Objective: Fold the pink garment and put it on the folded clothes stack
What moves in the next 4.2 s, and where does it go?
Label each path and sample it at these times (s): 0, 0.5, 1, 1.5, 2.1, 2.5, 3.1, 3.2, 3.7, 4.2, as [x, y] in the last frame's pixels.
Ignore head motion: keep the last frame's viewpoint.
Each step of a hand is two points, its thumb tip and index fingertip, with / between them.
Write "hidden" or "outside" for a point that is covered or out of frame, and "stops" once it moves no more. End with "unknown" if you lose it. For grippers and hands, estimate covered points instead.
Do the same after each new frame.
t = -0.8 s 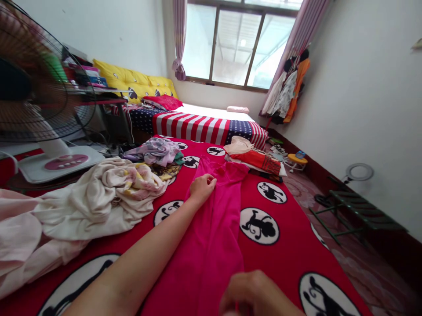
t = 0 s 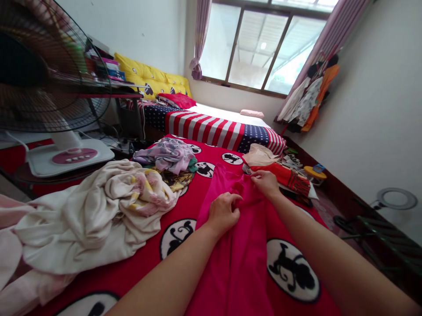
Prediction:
bright pink shirt: [237, 239] [236, 239] [233, 244] [223, 241] [231, 241] [234, 238] [237, 238] [237, 238] [238, 241] [224, 267]
left hand: [235, 209]/[243, 202] [239, 205]/[242, 204] [236, 200]/[237, 198] [234, 183]/[230, 187] [242, 188]/[245, 183] [254, 214]/[240, 186] [258, 218]/[249, 196] [257, 218]/[249, 196] [255, 215]/[243, 187] [238, 196]/[241, 185]
right hand: [252, 178]/[251, 176] [242, 181]/[243, 174] [256, 196]/[249, 193] [255, 195]/[249, 193] [255, 195]/[249, 193] [266, 190]/[272, 183] [269, 181]/[267, 180] [266, 179]/[267, 175] [239, 178]/[240, 172] [263, 263]/[256, 258]

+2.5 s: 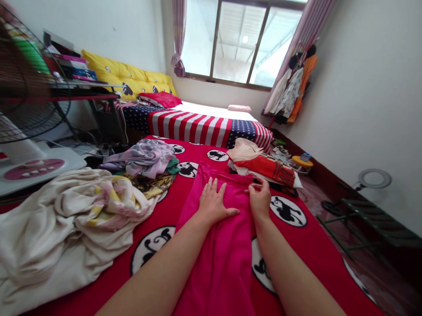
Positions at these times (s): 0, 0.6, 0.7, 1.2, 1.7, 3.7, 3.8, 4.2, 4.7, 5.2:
bright pink shirt: [221, 239] [224, 237] [223, 237] [223, 241] [207, 275] outside [215, 304] [213, 292] [213, 288] [220, 285]
left hand: [240, 211]/[225, 183] [242, 215]/[234, 192] [242, 215]/[234, 192] [240, 212]/[227, 184] [222, 194]/[225, 182] [191, 255]/[194, 248] [200, 250]/[199, 239] [190, 272]/[194, 239] outside/[168, 315] [235, 287]/[240, 248]
right hand: [250, 184]/[256, 176] [254, 175]/[253, 174] [250, 173]/[251, 169] [223, 175]/[224, 168] [246, 265]/[238, 261] [263, 268]/[256, 272] [251, 249]/[249, 251] [253, 268]/[257, 237] outside [256, 234]/[257, 224]

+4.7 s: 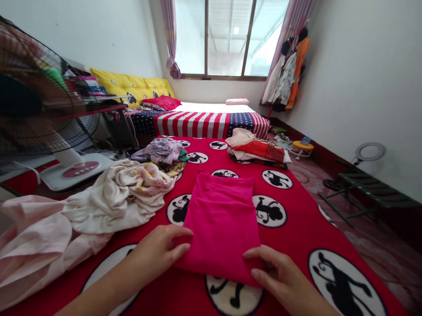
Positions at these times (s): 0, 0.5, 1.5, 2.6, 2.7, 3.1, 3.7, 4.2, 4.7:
left hand: [190, 245]/[195, 234] [236, 222]/[239, 202] [217, 179]/[221, 176] [227, 197]/[222, 184] [222, 194]/[222, 184] [216, 184]/[213, 173] [225, 192]/[228, 183] [221, 189]/[219, 177] [216, 190]/[215, 177]
right hand: [251, 271]/[241, 259] [250, 193]/[252, 187] [250, 176]/[249, 171] [228, 188]/[235, 174] [220, 198]/[225, 184] unknown

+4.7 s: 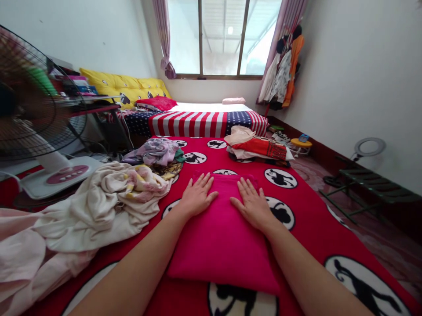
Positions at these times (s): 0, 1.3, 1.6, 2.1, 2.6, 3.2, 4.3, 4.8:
bright pink shirt: [223, 230] [224, 228] [223, 228] [224, 222] [274, 115] [222, 221] hidden [253, 103]
left hand: [216, 193]/[214, 179] [203, 182]/[191, 167] [212, 183]/[204, 173] [212, 177]/[204, 160] [205, 109]/[186, 84] [185, 184]/[185, 179] [204, 181]/[207, 177] [204, 180]/[208, 179]
right hand: [230, 199]/[236, 184] [242, 190]/[258, 178] [243, 187]/[259, 172] [249, 190]/[250, 185] [317, 108]/[341, 84] [267, 204]/[266, 196] unknown

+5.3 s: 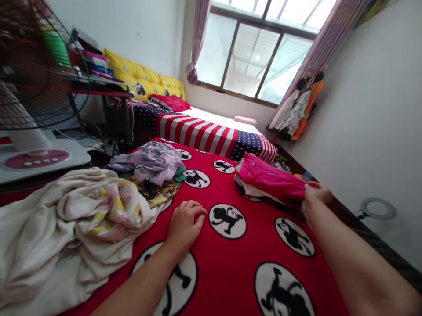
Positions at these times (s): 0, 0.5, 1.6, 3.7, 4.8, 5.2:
cream shirt with yellow and pink lettering: [102, 206] [102, 206] [83, 209] [191, 246] [234, 285] [276, 274]
left hand: [202, 215]/[208, 216] [202, 215]/[207, 215] [135, 202]/[138, 188] [148, 162]/[150, 155] [220, 211]/[216, 183] outside/[226, 299]
right hand: [300, 180]/[302, 181] [230, 245]/[234, 228] [196, 288]/[192, 282] [274, 264]/[274, 259] [325, 283]/[307, 264] [352, 292]/[337, 265]

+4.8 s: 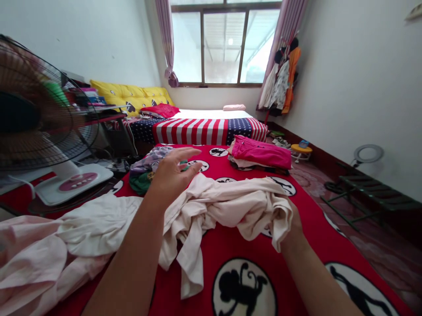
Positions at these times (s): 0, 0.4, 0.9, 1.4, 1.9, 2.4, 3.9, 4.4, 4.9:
cream shirt with yellow and pink lettering: [224, 204] [247, 194] [249, 190] [225, 192] [224, 193] [220, 209] [234, 239] [277, 178] [267, 207]
left hand: [204, 164]/[201, 153] [231, 229]/[225, 217] [223, 198]/[221, 200] [189, 153]/[187, 154] [201, 172]/[198, 156] [242, 198]/[246, 194] [254, 219]/[245, 190] [146, 152]/[126, 122] [123, 58]/[108, 31]
right hand: [274, 191]/[267, 186] [292, 192]/[287, 183] [298, 187]/[294, 174] [281, 185]/[282, 177] [271, 189]/[285, 170] [233, 220]/[234, 192] [245, 216]/[242, 199] outside unknown

